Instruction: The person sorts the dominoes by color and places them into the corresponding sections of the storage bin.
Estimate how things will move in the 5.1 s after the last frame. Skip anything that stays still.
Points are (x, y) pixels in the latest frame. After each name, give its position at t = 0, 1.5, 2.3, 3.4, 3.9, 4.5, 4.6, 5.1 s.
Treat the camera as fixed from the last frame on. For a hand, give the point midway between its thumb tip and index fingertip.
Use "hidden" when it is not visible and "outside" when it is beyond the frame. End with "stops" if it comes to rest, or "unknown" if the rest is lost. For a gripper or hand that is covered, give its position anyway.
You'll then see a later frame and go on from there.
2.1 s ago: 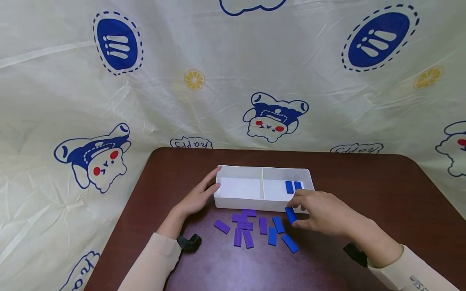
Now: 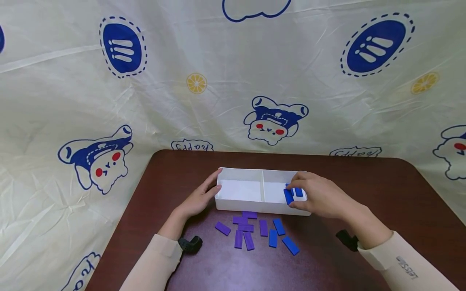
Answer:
blue domino: (288, 196) (285, 185) (283, 186) (281, 189) stops
right hand: (295, 197) (292, 185) (289, 187) (287, 189) stops

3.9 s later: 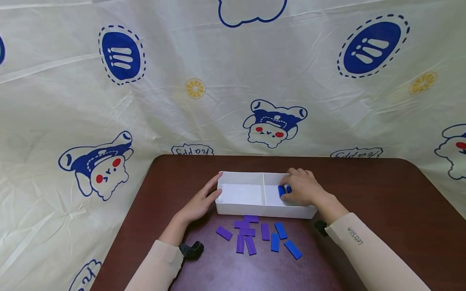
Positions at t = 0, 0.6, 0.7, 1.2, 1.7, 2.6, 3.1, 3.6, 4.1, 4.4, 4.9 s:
right hand: (288, 192) (288, 192) (288, 192) (287, 192) (287, 192) (286, 191) (287, 185) (291, 189) (293, 208) (292, 223) (293, 241)

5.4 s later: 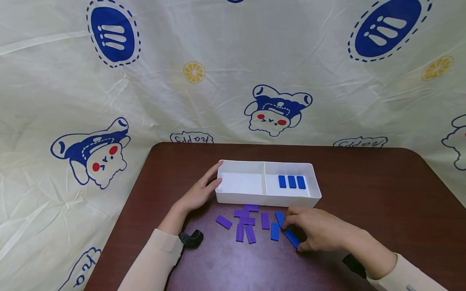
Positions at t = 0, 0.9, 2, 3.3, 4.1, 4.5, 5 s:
blue domino: (292, 238) (292, 239) (291, 240) (287, 203) (284, 190) (283, 184) (281, 180)
right hand: (296, 238) (297, 240) (295, 240) (293, 205) (290, 190) (290, 186) (287, 181)

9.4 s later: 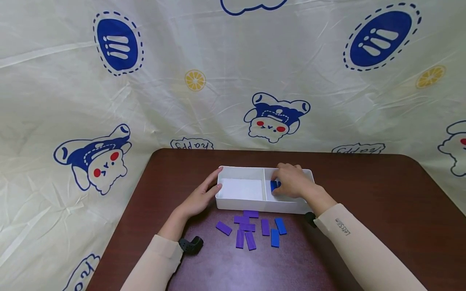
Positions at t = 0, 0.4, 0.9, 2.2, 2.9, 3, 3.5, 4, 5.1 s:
right hand: (279, 188) (279, 188) (278, 188) (277, 183) (280, 180) (280, 180) (283, 183) (285, 193) (282, 217)

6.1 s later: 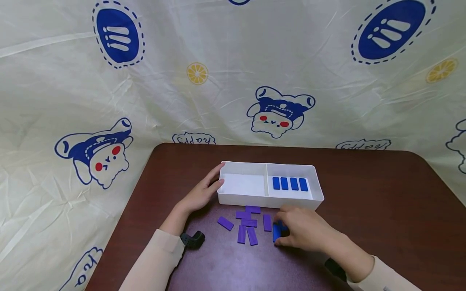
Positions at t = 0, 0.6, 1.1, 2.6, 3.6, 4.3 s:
blue domino: (277, 233) (277, 232) (276, 232) (279, 216) (280, 197) (279, 186)
right hand: (282, 233) (283, 233) (282, 233) (285, 216) (287, 197) (286, 186)

